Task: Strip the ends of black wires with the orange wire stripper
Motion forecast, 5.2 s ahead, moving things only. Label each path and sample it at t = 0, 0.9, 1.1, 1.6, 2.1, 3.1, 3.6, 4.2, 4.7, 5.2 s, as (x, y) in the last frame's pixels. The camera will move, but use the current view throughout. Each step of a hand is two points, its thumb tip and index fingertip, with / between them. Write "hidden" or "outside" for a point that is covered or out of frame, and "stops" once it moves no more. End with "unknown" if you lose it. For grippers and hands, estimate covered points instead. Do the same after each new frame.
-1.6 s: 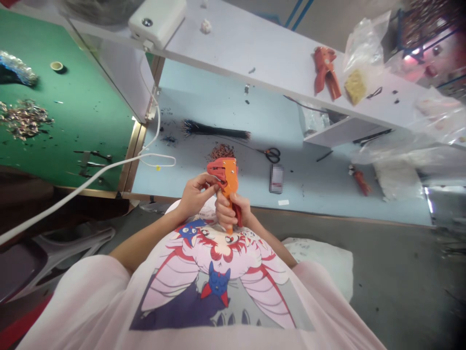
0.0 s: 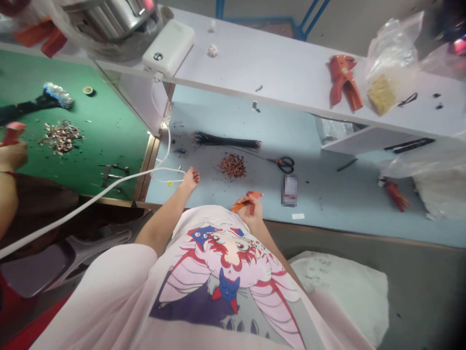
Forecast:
orange wire stripper: (248, 201) (248, 205) (249, 203) (217, 202) (242, 181) (264, 189) (262, 199) stops
single black wire: (244, 152) (244, 152) (244, 152) (244, 152) (244, 152) (244, 152) (244, 152) (228, 151) (220, 155) (225, 150)
left hand: (194, 164)/(200, 168) (207, 178)/(206, 175) (204, 179)/(204, 179) (203, 191)/(202, 193) (205, 166)/(203, 161) unknown
right hand: (248, 196)/(248, 200) (248, 199)/(248, 205) (245, 200)/(245, 206) (227, 210)/(225, 205) (244, 192)/(244, 187) (265, 196)/(273, 190) (262, 159)/(257, 158) (248, 158)/(249, 162) (246, 162)/(245, 166) (252, 157)/(248, 162)

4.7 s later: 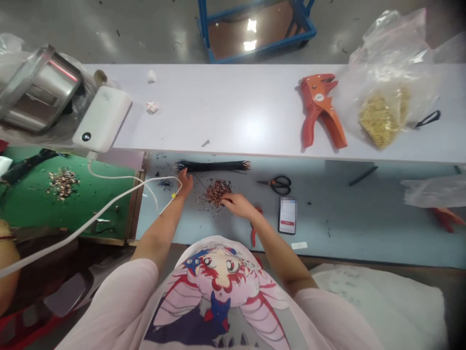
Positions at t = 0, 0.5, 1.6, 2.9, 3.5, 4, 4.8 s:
single black wire: (204, 185) (206, 183) (205, 187) (205, 197) (210, 193) (209, 190) (208, 228)
left hand: (189, 176)/(187, 169) (194, 182)/(191, 171) (191, 169)/(189, 165) (196, 187)/(194, 183) (199, 188)/(199, 187) (193, 179)/(195, 177) (205, 236)/(210, 232)
right hand: (223, 200)/(223, 204) (220, 205)/(219, 209) (232, 208)/(229, 210) (232, 218)/(230, 218) (232, 215)/(229, 215) (233, 212)/(230, 212) (226, 204)/(225, 198)

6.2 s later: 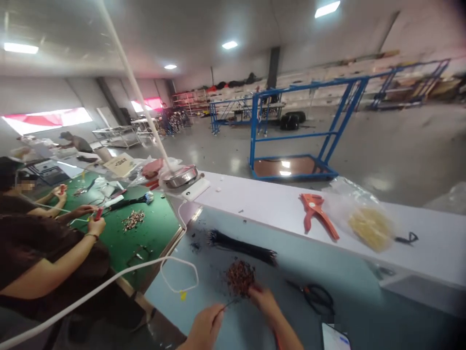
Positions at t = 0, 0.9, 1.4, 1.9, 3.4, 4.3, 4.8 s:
orange wire stripper: (278, 349) (278, 349) (278, 349) (278, 349) (278, 349) (278, 349) (270, 343)
single black wire: (224, 306) (205, 307) (192, 308) (186, 320) (189, 307) (190, 305) (194, 307)
right hand: (247, 289)/(248, 289) (227, 296)/(229, 295) (196, 308)/(200, 307) (197, 320)/(202, 324) (204, 300)/(202, 307) (238, 297)/(239, 306) unknown

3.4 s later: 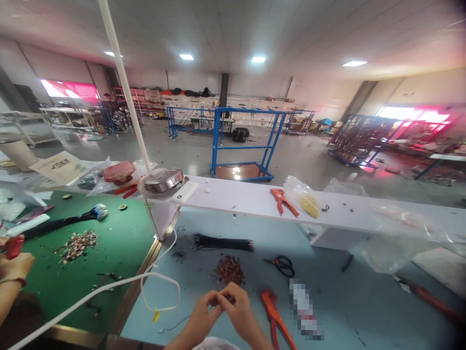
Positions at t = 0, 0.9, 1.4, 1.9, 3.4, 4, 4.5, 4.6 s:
orange wire stripper: (273, 313) (273, 313) (268, 310) (263, 308) (233, 301) stops
single black wire: (204, 309) (202, 309) (206, 309) (195, 320) (193, 288) stops
left hand: (225, 304)/(225, 306) (216, 301)/(216, 310) (221, 303)/(221, 312) (217, 301)/(217, 309) (209, 286)/(211, 284) stops
right hand: (219, 295)/(218, 303) (245, 280)/(244, 290) unknown

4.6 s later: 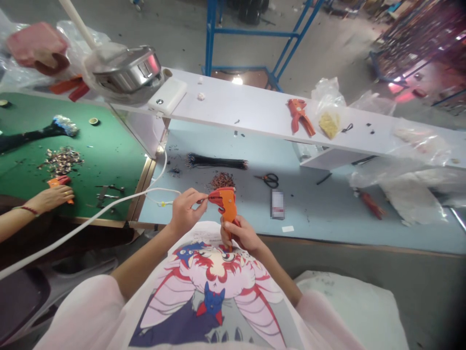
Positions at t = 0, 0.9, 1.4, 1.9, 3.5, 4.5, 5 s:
orange wire stripper: (227, 209) (242, 190) (258, 186) (242, 192) (262, 193) (223, 218) (222, 219)
single black wire: (189, 201) (196, 210) (186, 208) (198, 207) (203, 216) hidden hidden
left hand: (206, 200)/(209, 199) (213, 210)/(214, 210) (201, 206)/(202, 209) (212, 209)/(213, 211) (213, 214)/(214, 214) (224, 223)/(218, 224) (225, 222)/(214, 222)
right hand: (224, 223)/(227, 229) (223, 206)/(227, 203) (240, 197)/(246, 191) (228, 208)/(228, 200) (246, 209)/(248, 200) (228, 228)/(225, 213) (226, 228)/(223, 215)

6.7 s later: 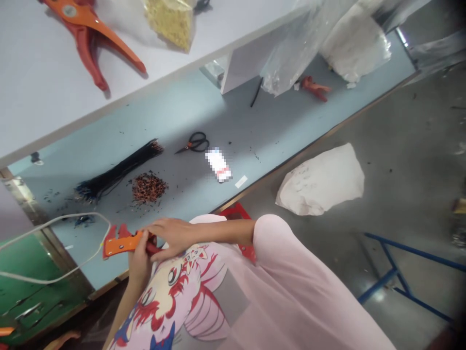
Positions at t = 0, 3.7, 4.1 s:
orange wire stripper: (128, 243) (124, 258) (139, 240)
right hand: (152, 259)/(143, 236) (154, 268)/(137, 246) (157, 262)/(136, 251)

